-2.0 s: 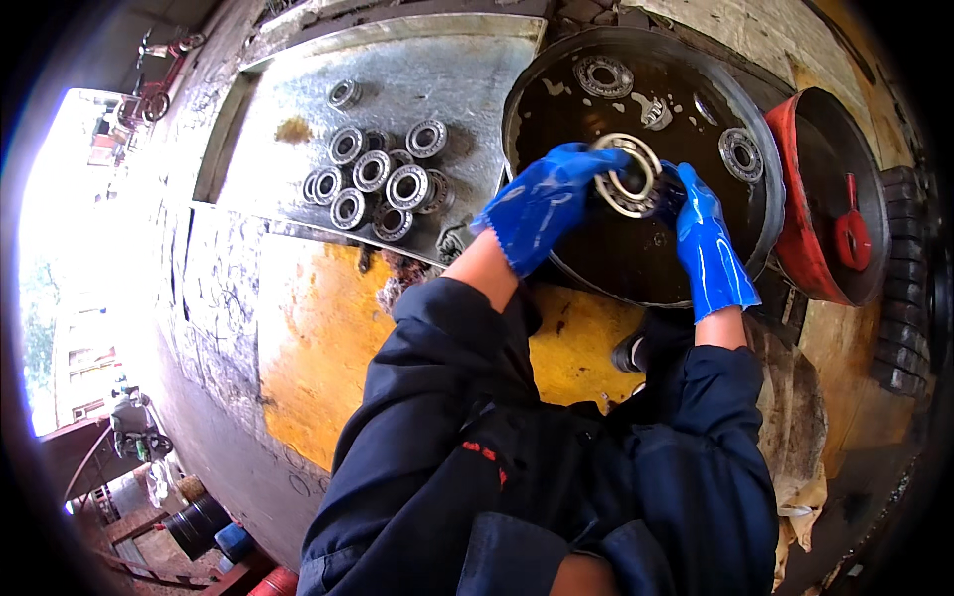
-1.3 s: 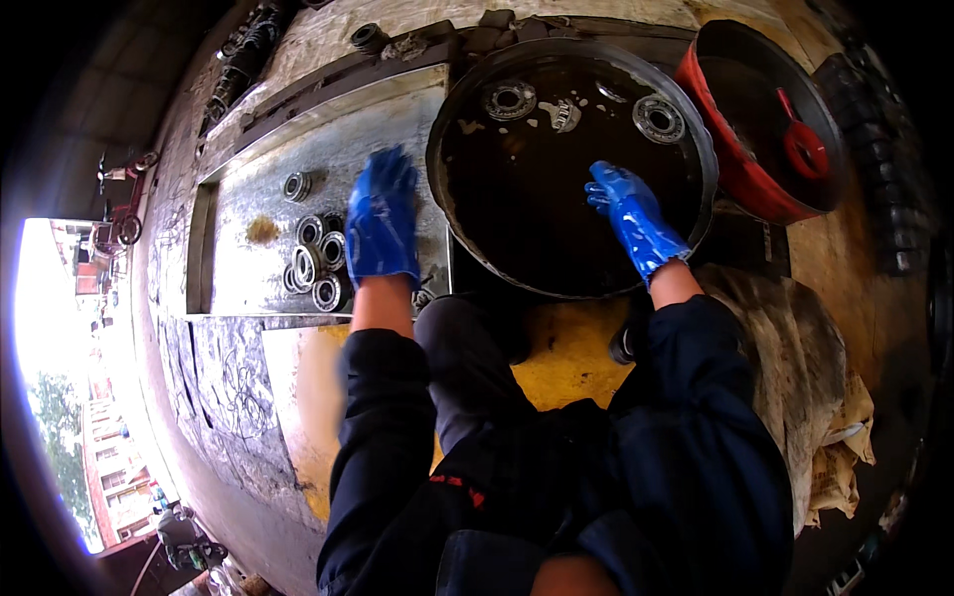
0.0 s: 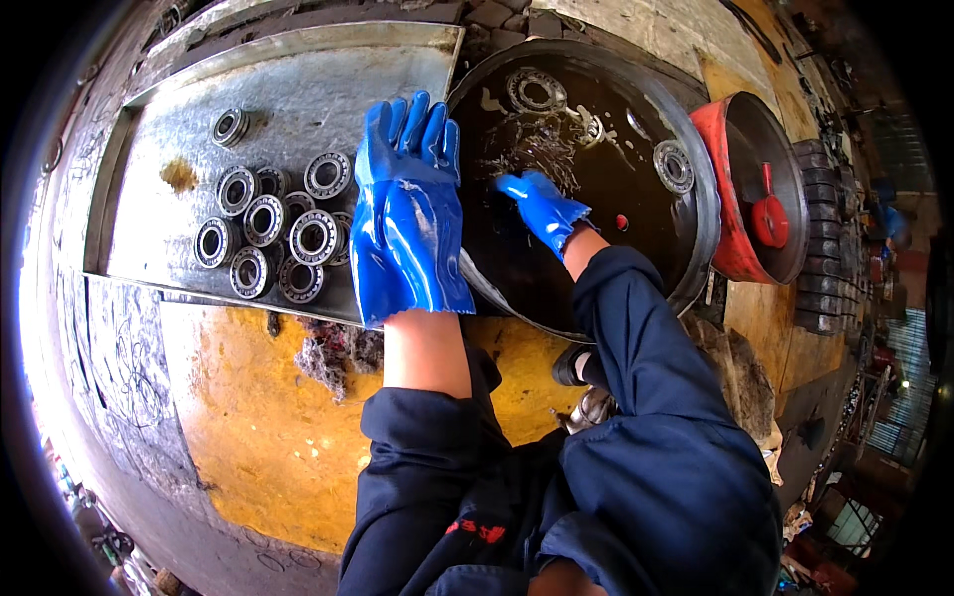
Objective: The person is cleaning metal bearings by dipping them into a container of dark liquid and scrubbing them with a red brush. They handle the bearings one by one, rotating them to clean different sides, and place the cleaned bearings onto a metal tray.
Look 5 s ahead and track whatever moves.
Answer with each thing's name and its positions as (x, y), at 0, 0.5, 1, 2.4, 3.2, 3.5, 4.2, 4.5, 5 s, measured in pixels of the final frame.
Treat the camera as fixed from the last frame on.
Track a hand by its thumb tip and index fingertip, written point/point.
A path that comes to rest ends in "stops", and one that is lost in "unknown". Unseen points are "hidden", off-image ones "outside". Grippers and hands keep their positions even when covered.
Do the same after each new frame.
left hand: (373, 106)/(398, 102) (405, 100)/(427, 93) (415, 103)/(439, 88) (450, 96)/(481, 77) (441, 97)/(477, 78) (432, 101)/(467, 82) (439, 99)/(470, 82) unknown
right hand: (500, 175)/(501, 179) (548, 175)/(525, 152) (598, 240)/(570, 230) (611, 287)/(614, 273) (611, 280)/(616, 269) (611, 289)/(607, 270) (610, 274)/(616, 272) (611, 279)/(612, 267) (602, 278)/(606, 265)

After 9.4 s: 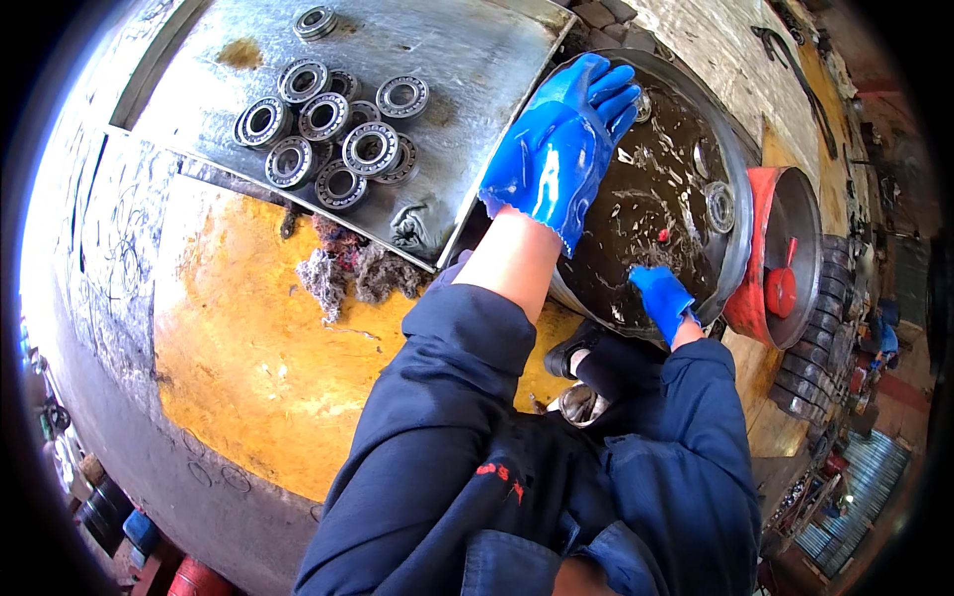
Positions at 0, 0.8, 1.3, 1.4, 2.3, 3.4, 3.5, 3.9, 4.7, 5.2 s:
large steel roller bearing: hidden hidden hidden hidden hidden (632, 252) (635, 244) (650, 244) (691, 244) (709, 238)
left hand: (585, 65)/(610, 62) (575, 61)/(603, 58) (571, 60)/(599, 60) (574, 63)/(601, 61) (578, 64)/(605, 61) (572, 81)/(609, 59) (575, 78)/(610, 58) (578, 77)/(613, 58) (647, 172)/(637, 154) (649, 212)/(643, 190)
right hand: (634, 289)/(637, 276) (638, 282)/(637, 275) (632, 281)/(636, 275) (632, 286)/(632, 278) (637, 283)/(636, 275) (634, 272)/(631, 261) (629, 276)/(635, 266) (624, 274)/(629, 269) (703, 260)/(698, 247) (722, 262)/(724, 241)

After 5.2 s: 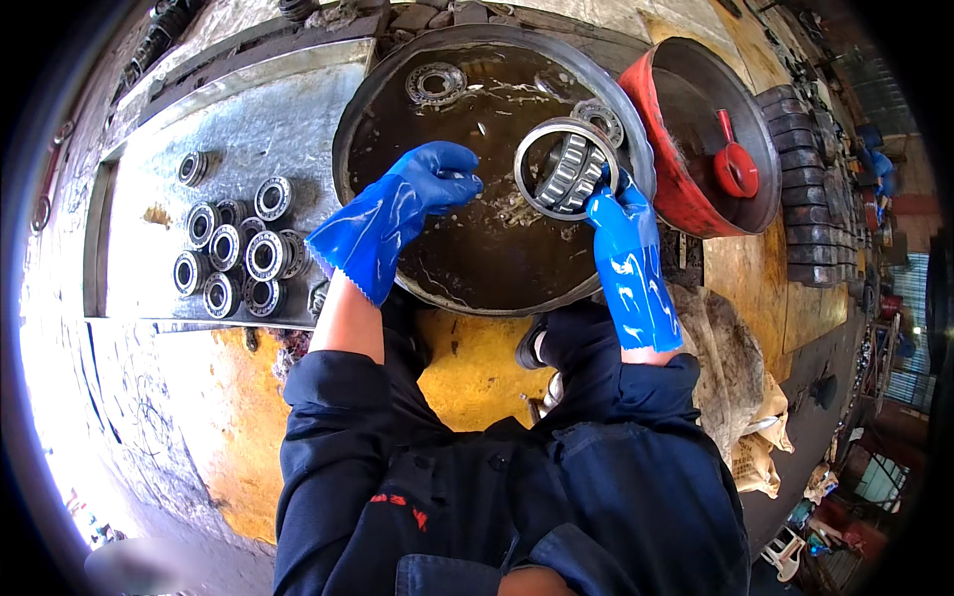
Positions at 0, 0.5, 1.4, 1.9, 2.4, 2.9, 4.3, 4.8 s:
large steel roller bearing: (566, 168) (551, 169) (533, 194) (540, 190) (535, 185) (544, 186) (556, 183) (534, 237)
left hand: (480, 184)/(475, 164) (516, 183)/(516, 164) (507, 175)/(488, 169) (520, 184)/(514, 179) (507, 179)/(502, 196) (524, 187)/(507, 208) (454, 117)/(468, 127) (413, 101)/(441, 102)
right hand: (593, 185)/(588, 160) (583, 183)/(580, 161) (562, 198)/(559, 190) (576, 192)/(567, 170) (569, 183)/(553, 178) (578, 185)/(566, 178) (579, 180)/(561, 178) (531, 230)/(550, 230)

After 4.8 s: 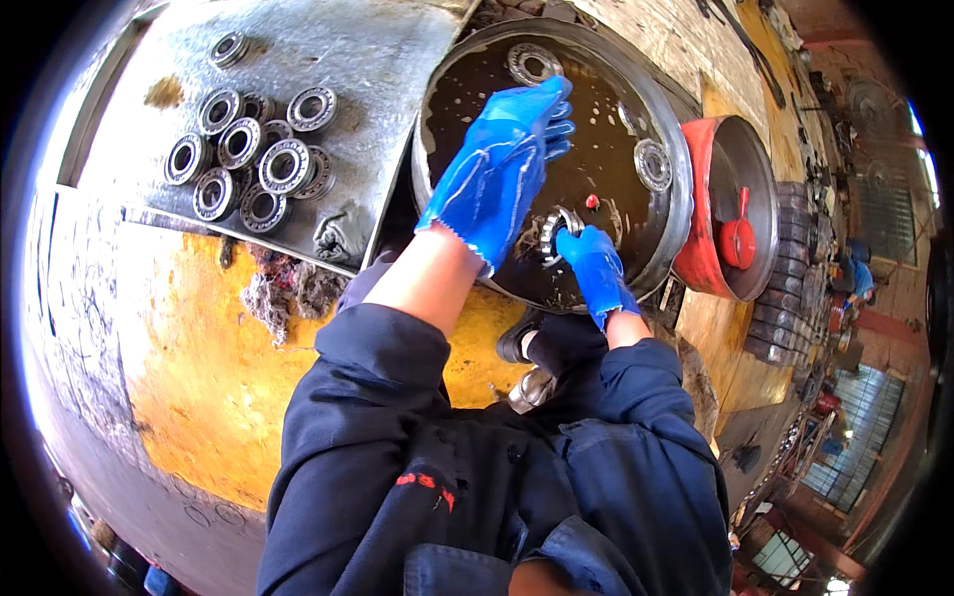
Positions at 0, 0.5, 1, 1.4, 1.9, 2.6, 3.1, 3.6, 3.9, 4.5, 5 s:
large steel roller bearing: (559, 238) (565, 255) (543, 233) (527, 216) hidden hidden hidden hidden hidden (526, 232) (534, 229)
left hand: (557, 79)/(565, 90) (535, 54)/(553, 71) (597, 174)/(561, 151) (537, 235)/(515, 199) (527, 225)/(510, 200) (531, 228)/(511, 188) (528, 230)/(510, 191) (523, 232)/(506, 197) (517, 230)/(503, 207) (520, 234)/(502, 195) (524, 232)/(505, 193)
right hand: (562, 232)/(574, 237) (560, 248)/(565, 239) (561, 253)/(567, 245) (537, 228)/(539, 209) (557, 231)/(553, 226) (551, 216)/(550, 216) (553, 217)/(552, 218) (556, 223)/(554, 225) (549, 226)/(546, 222) (530, 230)/(532, 224) (536, 235)/(538, 229)

